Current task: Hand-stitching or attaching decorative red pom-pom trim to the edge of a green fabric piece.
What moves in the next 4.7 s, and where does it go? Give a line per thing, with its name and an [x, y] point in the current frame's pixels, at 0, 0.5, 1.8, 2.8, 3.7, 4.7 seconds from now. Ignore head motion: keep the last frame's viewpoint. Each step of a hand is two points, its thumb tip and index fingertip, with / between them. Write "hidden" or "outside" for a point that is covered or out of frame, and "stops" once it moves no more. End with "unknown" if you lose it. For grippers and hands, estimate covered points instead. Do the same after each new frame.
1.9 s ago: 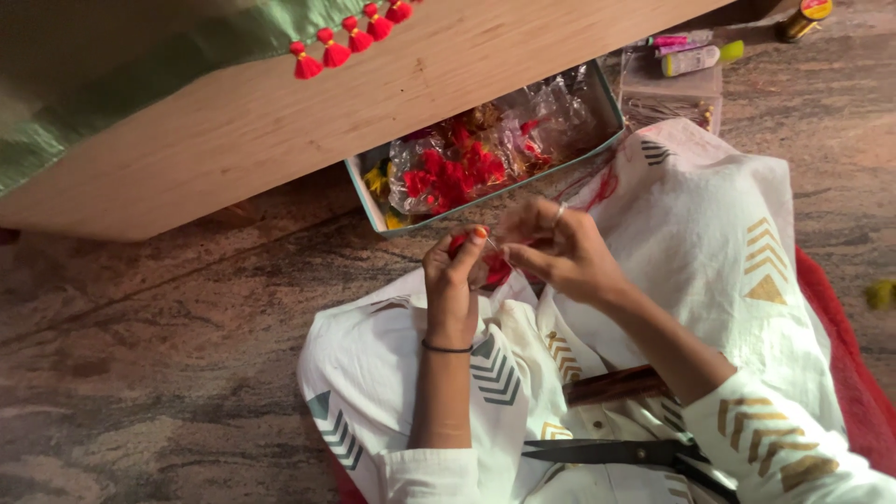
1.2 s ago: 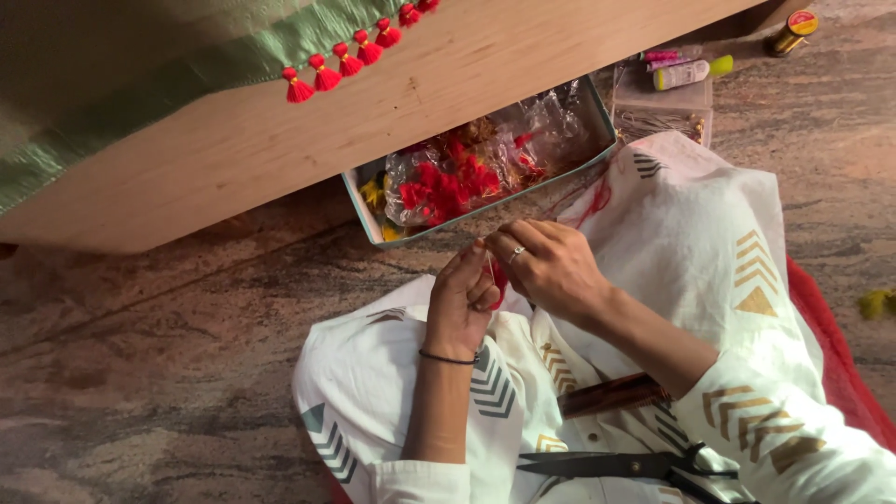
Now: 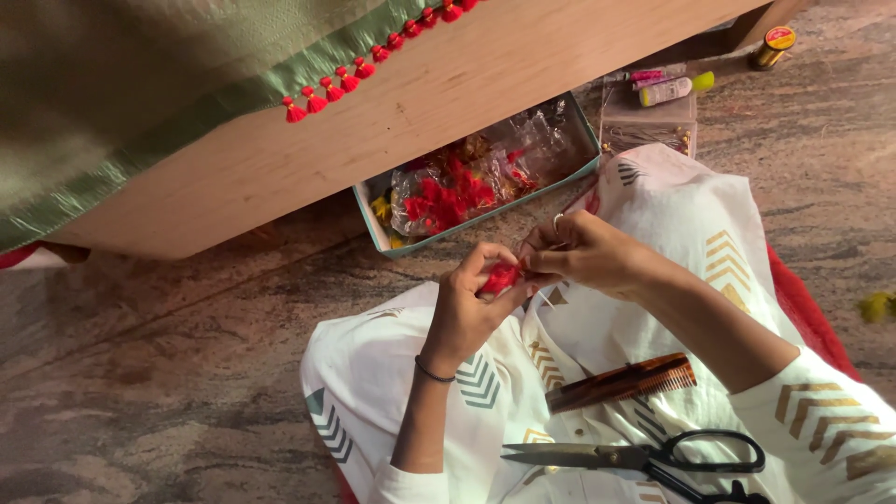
red thread bundle: [501, 277] [499, 276] [521, 284] [532, 275] [535, 253] [522, 267]
long metal needle: [540, 294] hidden [569, 301] [542, 284] [545, 279] [552, 274]
left hand: [531, 286]/[513, 265] [518, 274]/[515, 258] [550, 286]/[534, 268] [511, 255]/[520, 260] [533, 272]/[520, 272] [521, 266]/[529, 267]
right hand: [526, 261]/[522, 267] [528, 256]/[527, 262] [551, 270]/[545, 274] [541, 263]/[535, 259] [565, 276]/[559, 282] [562, 289]/[564, 280]

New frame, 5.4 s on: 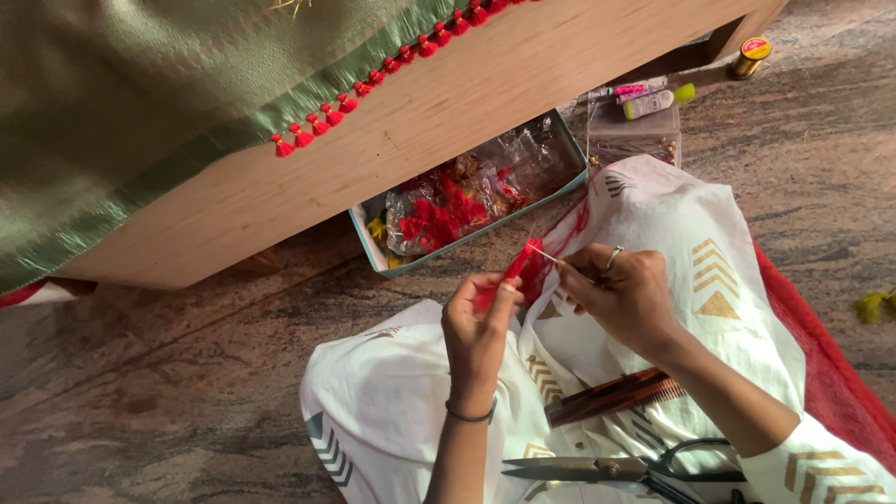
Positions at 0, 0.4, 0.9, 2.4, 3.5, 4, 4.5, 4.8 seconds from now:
red thread bundle: [521, 266] [521, 277] [514, 258] [691, 55] [537, 218] [668, 76] [709, 224] [684, 247]
long metal needle: [549, 256] [530, 267] [541, 248] outside [368, 44] outside [625, 127] [607, 205]
brown comb: [612, 396] [612, 396] [612, 396] [612, 396] [612, 396] [604, 405] [729, 319] [738, 280]
left hand: [508, 281]/[512, 282] [498, 267]/[498, 265] [485, 285]/[489, 284] [590, 249]/[581, 225] [398, 79]/[411, 78] outside [622, 262]/[632, 268] [602, 300]/[610, 305]
right hand: [562, 272]/[562, 273] [549, 285]/[550, 278] [560, 263]/[557, 250] outside [617, 292]/[603, 286] [592, 412]/[587, 398] [699, 347]/[693, 326] [731, 294]/[721, 264]

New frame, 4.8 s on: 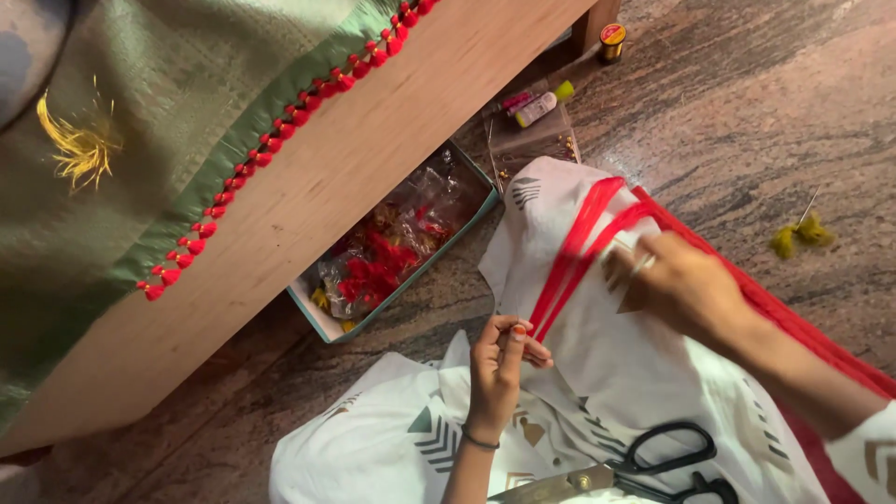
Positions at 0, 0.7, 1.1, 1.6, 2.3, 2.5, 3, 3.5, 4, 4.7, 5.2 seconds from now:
red thread bundle: [577, 258] [572, 271] [559, 275] [541, 305] [536, 294] [537, 290] [535, 278] [540, 290] [540, 290] [530, 293] [528, 288]
long metal needle: [478, 254] [509, 338] [493, 352] [478, 366] [488, 349] [488, 351] [486, 349] [488, 347] [483, 349] [482, 344] [476, 343]
brown comb: [627, 280] [690, 172] [679, 180] [619, 235] [626, 281] [606, 278] [564, 308] [584, 247] [633, 163] [529, 254] [590, 194]
left hand: [518, 329]/[529, 329] [504, 348]/[518, 351] [504, 367]/[514, 364] [478, 371]/[477, 347] [487, 355]/[493, 347] [486, 357]/[490, 348] [482, 357]/[490, 354] [484, 355]/[489, 350] [481, 356]/[490, 353] [480, 350]/[484, 346] [472, 349]/[475, 344]
right hand: [633, 288]/[617, 262] [697, 190]/[695, 160] [676, 198]/[676, 198] [629, 250]/[640, 245] [583, 295]/[560, 270] [597, 285]/[582, 267] [545, 327]/[527, 302] [594, 250]/[581, 232] [642, 203]/[630, 198] [576, 232]/[568, 239] [585, 209]/[580, 202]

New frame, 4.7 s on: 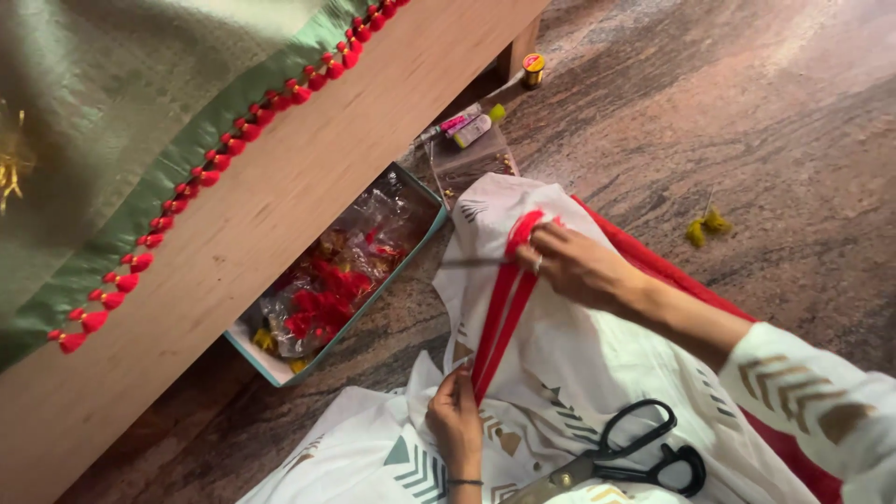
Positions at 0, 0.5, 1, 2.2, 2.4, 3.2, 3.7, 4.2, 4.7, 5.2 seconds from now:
long metal needle: [463, 364] [456, 365] [459, 361] [462, 367] [464, 364] [462, 360] [460, 360] [456, 358] [455, 347] hidden
brown comb: [504, 262] [555, 198] [565, 184] [564, 168] [577, 199] [555, 195] [543, 204] [543, 202] [547, 190] [545, 230]
right hand: [546, 236]/[538, 245] [551, 214]/[546, 207] [575, 221]/[571, 202] [584, 200]/[581, 196] [598, 220]/[578, 207] [578, 227]/[561, 187] [572, 228]/[556, 195] [572, 231]/[554, 198] [567, 213]/[550, 187] [552, 227]/[527, 210]

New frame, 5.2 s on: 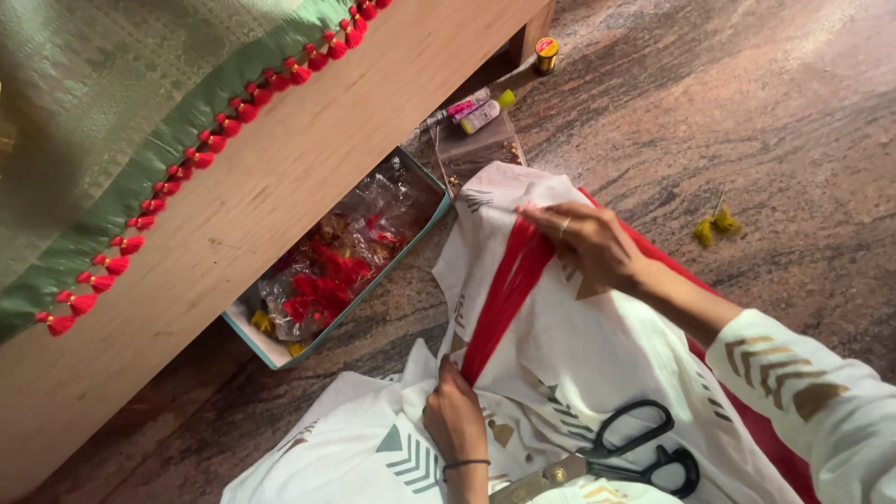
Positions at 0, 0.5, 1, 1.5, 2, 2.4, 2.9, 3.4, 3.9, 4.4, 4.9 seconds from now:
brown comb: [549, 227] [548, 225] [536, 170] [474, 308] [536, 244] [533, 233] [511, 242] [523, 227] [561, 219] [591, 207] [611, 188]
right hand: [556, 223]/[531, 205] [559, 232]/[527, 205] [560, 203]/[546, 182] [529, 299]/[506, 272] [568, 273]/[531, 231] [559, 261]/[523, 221] [577, 261]/[545, 217] [567, 255]/[527, 227] [569, 238]/[545, 213] [601, 255]/[577, 214] [624, 193]/[615, 167]

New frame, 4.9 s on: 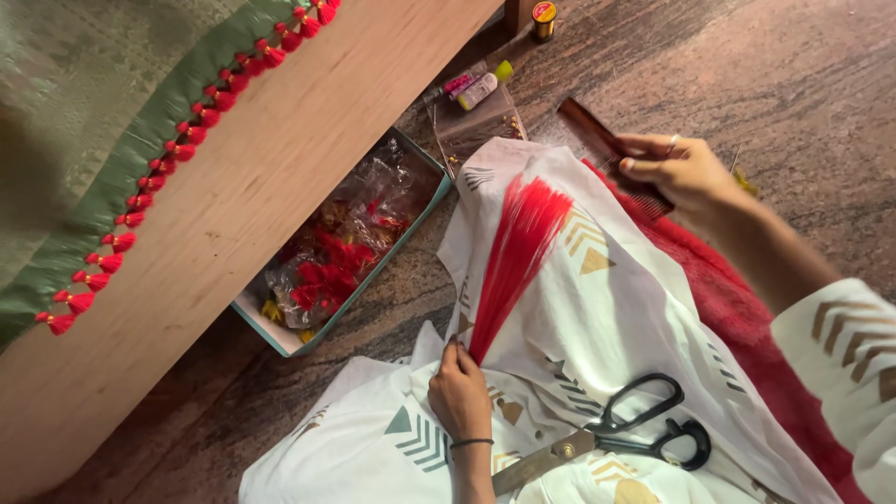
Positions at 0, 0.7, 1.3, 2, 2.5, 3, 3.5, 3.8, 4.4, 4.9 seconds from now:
brown comb: [615, 158] [536, 287] [573, 228] [611, 203] [579, 206] [540, 279] [548, 239] [617, 153] [542, 259] [628, 233]
right hand: [628, 162]/[618, 136] [579, 284]/[567, 266] [616, 266]/[579, 223] [607, 225]/[602, 210] [605, 239]/[595, 195] [557, 279]/[554, 262] [594, 262]/[561, 229] [633, 183]/[622, 161] [559, 291]/[553, 266] [617, 248]/[607, 226]

